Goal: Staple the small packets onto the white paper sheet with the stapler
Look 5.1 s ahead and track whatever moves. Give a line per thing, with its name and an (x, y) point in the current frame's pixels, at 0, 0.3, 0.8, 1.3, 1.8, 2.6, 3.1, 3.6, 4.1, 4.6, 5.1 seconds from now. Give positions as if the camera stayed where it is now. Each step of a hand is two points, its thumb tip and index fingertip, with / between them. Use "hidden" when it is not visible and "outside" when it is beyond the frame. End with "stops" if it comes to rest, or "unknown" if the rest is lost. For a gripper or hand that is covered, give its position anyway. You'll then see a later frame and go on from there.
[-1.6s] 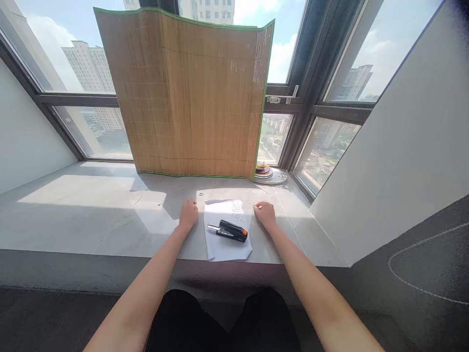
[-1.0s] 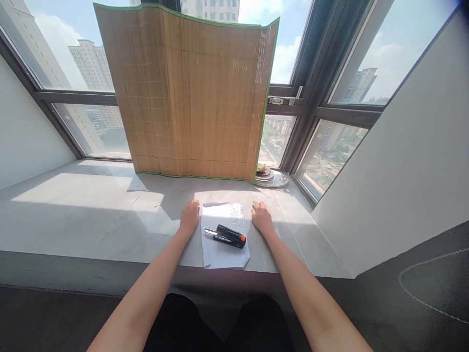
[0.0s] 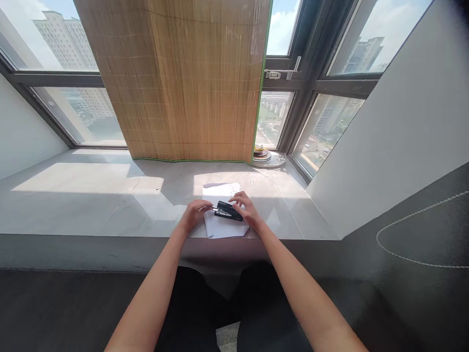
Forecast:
black stapler with orange button: (229, 211) (229, 212) (229, 212) (230, 212) (228, 211) (227, 220) (253, 195) (254, 197) (259, 200) (249, 197) (245, 198)
left hand: (210, 207)/(213, 207) (212, 208)/(216, 209) (212, 208)/(214, 211) (212, 207)/(214, 210) (213, 210)/(215, 210) (216, 218)/(220, 209) (219, 188)/(220, 188) (222, 182)/(223, 186) (223, 183)/(223, 187) (231, 188)/(234, 190) (235, 197)/(238, 198)
right hand: (233, 205)/(228, 203) (233, 204)/(228, 206) (234, 203)/(229, 207) (233, 203)/(229, 207) (227, 214)/(225, 206) (228, 222)/(222, 214) (256, 195)/(256, 188) (256, 195)/(254, 188) (262, 198)/(256, 192) (249, 199)/(241, 193) (247, 198)/(238, 192)

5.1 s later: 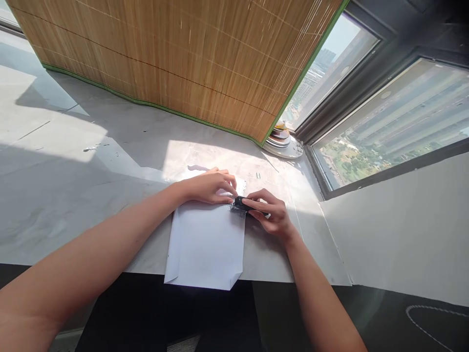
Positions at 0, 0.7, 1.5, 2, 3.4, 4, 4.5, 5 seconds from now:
black stapler with orange button: (248, 205) (246, 206) (243, 206) (260, 205) (233, 211) stops
white paper sheet: (207, 230) (212, 229) (212, 229) (212, 229) (262, 244) (197, 222) (181, 222) (231, 229)
left hand: (232, 201)/(236, 203) (233, 197)/(237, 201) (232, 198)/(236, 200) (231, 198)/(236, 199) (178, 122)/(176, 137) (127, 106)/(139, 125) (130, 106)/(141, 138) (198, 131)/(198, 143)
right hand: (253, 209)/(243, 201) (251, 210)/(241, 201) (247, 211)/(230, 207) (258, 209)/(251, 189) (279, 199)/(275, 194) (193, 166)/(203, 154) (181, 165)/(192, 145) (231, 176)/(239, 160)

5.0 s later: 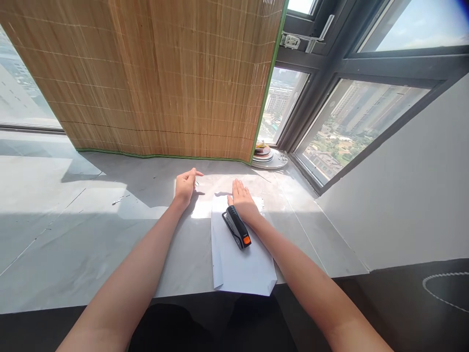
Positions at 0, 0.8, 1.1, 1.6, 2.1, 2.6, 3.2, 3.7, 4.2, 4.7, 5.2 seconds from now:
black stapler with orange button: (237, 227) (237, 227) (237, 227) (234, 220) (232, 214) (227, 203) (224, 204) (230, 205) stops
white paper sheet: (241, 243) (240, 239) (239, 238) (238, 236) (237, 229) (234, 225) stops
left hand: (196, 169)/(197, 178) (193, 182)/(196, 183) (214, 189)/(219, 191) (209, 187)/(213, 187) (213, 190)/(217, 190) (215, 191)/(217, 192) (214, 192)/(219, 191) (212, 183)/(215, 187) (210, 181)/(214, 187) (204, 179)/(211, 186) (202, 175)/(209, 183)
right hand: (230, 196)/(234, 182) (227, 206)/(233, 209) (223, 202)/(229, 208) (228, 215)/(232, 210) (224, 211)/(226, 200) (228, 202)/(218, 194) (223, 204)/(215, 196) (248, 202)/(258, 196) (247, 206)/(233, 201) (246, 206)/(235, 201) (228, 215)/(223, 206)

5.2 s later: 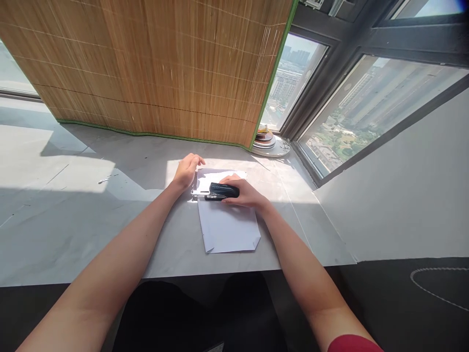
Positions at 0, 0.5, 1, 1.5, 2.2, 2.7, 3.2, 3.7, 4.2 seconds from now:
black stapler with orange button: (223, 192) (232, 175) (221, 175) (234, 174) (219, 196) (219, 196) (219, 196) (223, 197) (233, 177)
small strip of staples: (182, 162) (182, 162) (182, 162) hidden hidden hidden (185, 165) (194, 156) (205, 161)
small strip of staples: hidden hidden hidden hidden hidden (230, 161) (252, 169) stops
left hand: (197, 158)/(204, 166) (215, 182)/(206, 180) (212, 179)/(204, 178) (199, 152)/(201, 164) (196, 147)/(220, 162) (194, 151)/(195, 153) (183, 166)/(188, 166) (191, 158)/(199, 155) (210, 165)/(210, 160)
right hand: (222, 202)/(218, 191) (231, 177)/(227, 170) (225, 182)/(214, 177) (230, 178)/(230, 172) (211, 191)/(202, 182) (235, 166)/(228, 167) (254, 172)/(250, 171) (219, 201)/(214, 186) (230, 179)/(229, 170)

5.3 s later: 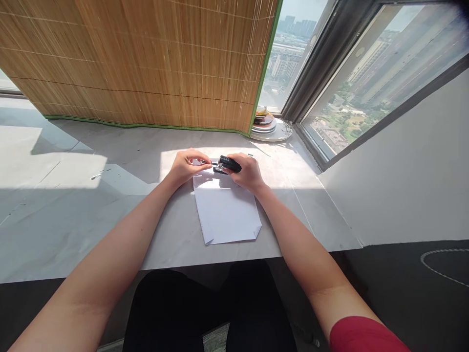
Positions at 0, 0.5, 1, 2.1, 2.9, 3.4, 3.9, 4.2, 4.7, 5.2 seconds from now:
black stapler with orange button: (227, 165) (229, 165) (229, 165) (227, 175) (261, 163) (252, 173) (246, 174) (240, 174) (236, 176) (236, 176)
white paper sheet: (226, 202) (226, 202) (226, 202) (226, 202) (217, 193) (222, 195) (222, 193) (223, 198) stops
left hand: (213, 165)/(211, 165) (213, 164)/(212, 166) (213, 165)/(212, 166) (223, 179)/(218, 168) (197, 154)/(198, 157) (200, 158)/(200, 153) (224, 193)/(231, 184) (225, 200)/(234, 193) stops
right hand: (226, 169)/(224, 160) (228, 169)/(225, 159) (227, 169)/(225, 159) (220, 181)/(222, 171) (255, 167)/(255, 156) (245, 180)/(246, 173) (241, 158)/(252, 176) (240, 162)/(244, 178) (237, 165)/(239, 178) (237, 166)/(238, 178)

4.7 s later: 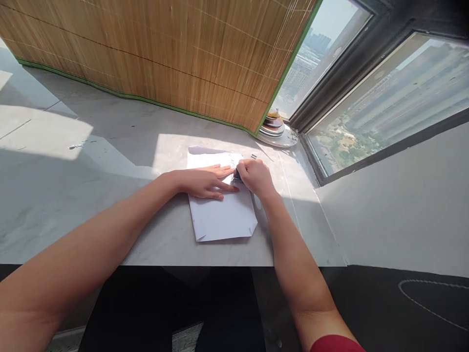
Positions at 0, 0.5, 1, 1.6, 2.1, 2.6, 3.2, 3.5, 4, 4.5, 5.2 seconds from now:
black stapler with orange button: (240, 175) (238, 176) (235, 178) (258, 173) (215, 169) (256, 200) (225, 194) (225, 194) (225, 194) (209, 190) (211, 189)
white paper sheet: (221, 197) (221, 197) (221, 197) (217, 195) (216, 193) (258, 217) (225, 208) (166, 199) (210, 210) (213, 208) (215, 205)
left hand: (223, 200)/(231, 193) (222, 200)/(231, 192) (223, 200)/(232, 192) (219, 196)/(234, 184) (198, 131)/(187, 150) (180, 120)/(171, 140) (94, 87)/(119, 125) (16, 83)/(58, 118) (143, 110)/(137, 141) (191, 192)/(199, 182) (181, 188)/(195, 179)
right hand: (241, 164)/(240, 177) (241, 165)/(239, 177) (238, 166)/(237, 173) (251, 179)/(257, 175) (214, 171)/(219, 169) (254, 195)/(260, 193) (210, 161)/(216, 145) (155, 148)/(168, 132) (199, 164)/(208, 143) (215, 191)/(217, 188) (243, 200)/(230, 206)

